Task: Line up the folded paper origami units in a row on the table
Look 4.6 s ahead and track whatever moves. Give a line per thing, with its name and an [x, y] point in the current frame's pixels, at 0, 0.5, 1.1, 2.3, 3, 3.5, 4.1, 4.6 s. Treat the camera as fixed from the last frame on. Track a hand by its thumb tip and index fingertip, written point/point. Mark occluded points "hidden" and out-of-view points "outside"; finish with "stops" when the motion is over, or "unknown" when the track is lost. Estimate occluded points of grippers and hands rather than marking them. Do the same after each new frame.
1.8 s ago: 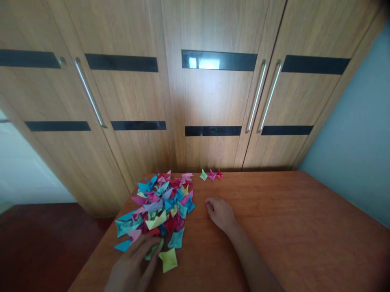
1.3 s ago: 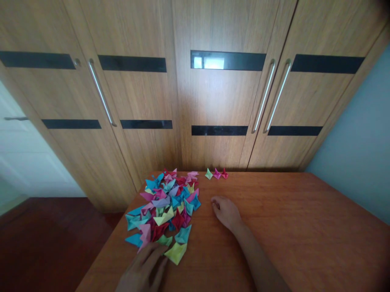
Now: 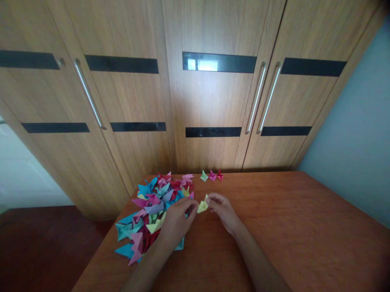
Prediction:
yellow origami unit: [203, 206] [220, 188] hidden [229, 174] stops
light green origami unit: [158, 253] [158, 253] [158, 253] [158, 253] [158, 253] [160, 251] [164, 246] [201, 209]
left hand: [195, 208]/[199, 209] [213, 191]/[217, 191] unknown
right hand: [208, 200]/[205, 201] [226, 188]/[222, 191] [213, 200]/[210, 201] [213, 200]/[209, 201] [207, 212]/[204, 214] [206, 220]/[200, 218] [205, 219]/[200, 218] [206, 204]/[203, 200]

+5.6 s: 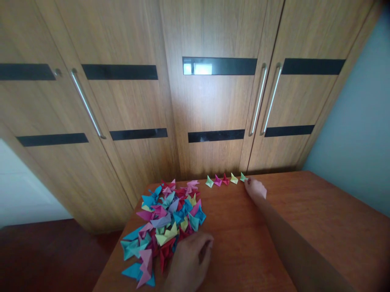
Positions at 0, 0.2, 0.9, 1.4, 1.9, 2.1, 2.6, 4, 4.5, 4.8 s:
light blue origami unit: hidden hidden hidden [192, 259] [194, 258] [194, 259] [209, 226] [253, 176] stops
left hand: [206, 245]/[215, 247] [208, 247]/[217, 249] [197, 233]/[203, 231] [186, 268]/[186, 262] [186, 266]/[187, 261] [187, 265]/[190, 262] [198, 230]/[200, 227] [236, 231]/[243, 230] stops
right hand: [246, 180]/[248, 183] [245, 181]/[248, 183] [250, 185]/[252, 186] [244, 199]/[242, 201] [243, 199]/[241, 202] [243, 199]/[241, 202] [241, 198]/[237, 198] [256, 180]/[257, 182] [253, 180]/[256, 182] [253, 180]/[257, 182]

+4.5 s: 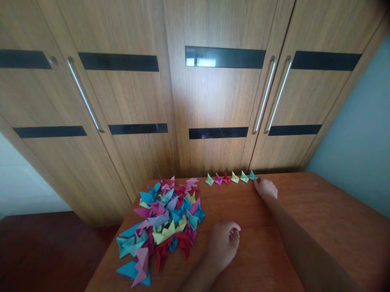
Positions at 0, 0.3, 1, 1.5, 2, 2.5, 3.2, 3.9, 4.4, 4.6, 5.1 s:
red origami unit: [184, 244] [184, 244] [184, 244] [184, 244] [184, 244] [184, 263] [224, 213] [266, 171] [262, 175] stops
left hand: [236, 233]/[243, 233] [236, 232]/[242, 232] [229, 230]/[237, 226] [174, 244]/[189, 232] [173, 254]/[189, 242] [179, 260]/[183, 265] [216, 217]/[216, 223] [234, 242]/[242, 244] [233, 239]/[239, 242] stops
right hand: [255, 180]/[257, 182] [254, 179]/[258, 182] [243, 206]/[242, 207] [244, 206]/[243, 208] [244, 205]/[243, 208] [245, 205]/[243, 206] [242, 205]/[234, 206] [271, 175]/[271, 177] [264, 179]/[266, 181] [263, 180]/[266, 182] [260, 187]/[264, 189]

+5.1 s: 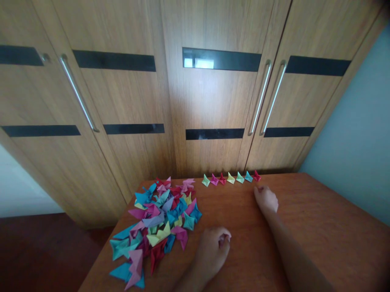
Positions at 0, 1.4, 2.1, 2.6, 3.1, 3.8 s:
magenta origami unit: [180, 235] [188, 240] [222, 219] [265, 179] stops
left hand: [227, 239]/[233, 242] [175, 239]/[183, 238] [210, 219]/[216, 218] [229, 243]/[235, 234] [226, 239]/[233, 238] [226, 239]/[232, 239]
right hand: [255, 188]/[259, 190] [240, 206]/[240, 209] [227, 217]/[225, 215] [269, 183]/[269, 185] [267, 180]/[270, 182] [268, 180]/[271, 183]

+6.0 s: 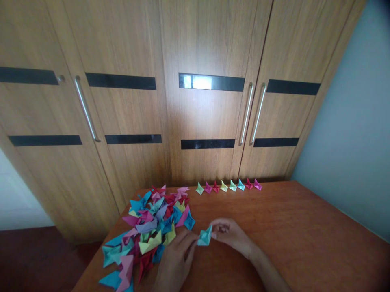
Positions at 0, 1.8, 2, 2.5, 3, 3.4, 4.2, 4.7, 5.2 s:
light blue origami unit: [205, 237] [265, 185] stops
blue origami unit: [190, 221] [190, 221] [190, 221] [190, 221] [190, 221] [193, 222] [213, 217] [273, 190] [268, 193]
left hand: [193, 243]/[202, 242] [200, 254]/[207, 256] [201, 252]/[208, 255] [199, 249]/[207, 249] [190, 234]/[194, 224] [190, 233]/[194, 235] [196, 238]/[203, 230] [197, 242]/[204, 239] [197, 243]/[204, 241]
right hand: [212, 237]/[210, 231] [268, 189]/[272, 188] [268, 191]/[272, 191] [231, 209]/[229, 210] [227, 214]/[225, 215] [227, 215]/[225, 216] [220, 215]/[220, 218] [274, 195]/[277, 197] [270, 197]/[274, 199]

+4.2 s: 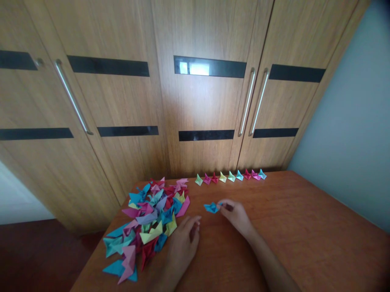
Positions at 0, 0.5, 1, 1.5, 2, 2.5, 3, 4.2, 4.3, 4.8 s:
blue origami unit: [212, 208] [270, 180] [266, 183] stops
blue origami unit: [166, 216] [166, 216] [166, 216] [166, 216] [166, 216] [166, 216] [169, 215] [218, 208] [230, 196] [259, 183]
left hand: [196, 228]/[203, 220] [197, 231]/[204, 228] [197, 232]/[204, 230] [197, 232]/[204, 230] [197, 231]/[204, 230] [193, 229]/[200, 225] [165, 221]/[169, 213] [205, 221]/[208, 214] [206, 224]/[210, 219] [208, 227]/[214, 226]
right hand: [219, 206]/[219, 208] [271, 184]/[274, 186] [268, 186]/[271, 188] [265, 184]/[269, 186] [263, 186]/[266, 190] [236, 199]/[236, 203] [237, 198]/[236, 203] [226, 208]/[226, 208] [236, 199]/[235, 200] [260, 188]/[263, 190]

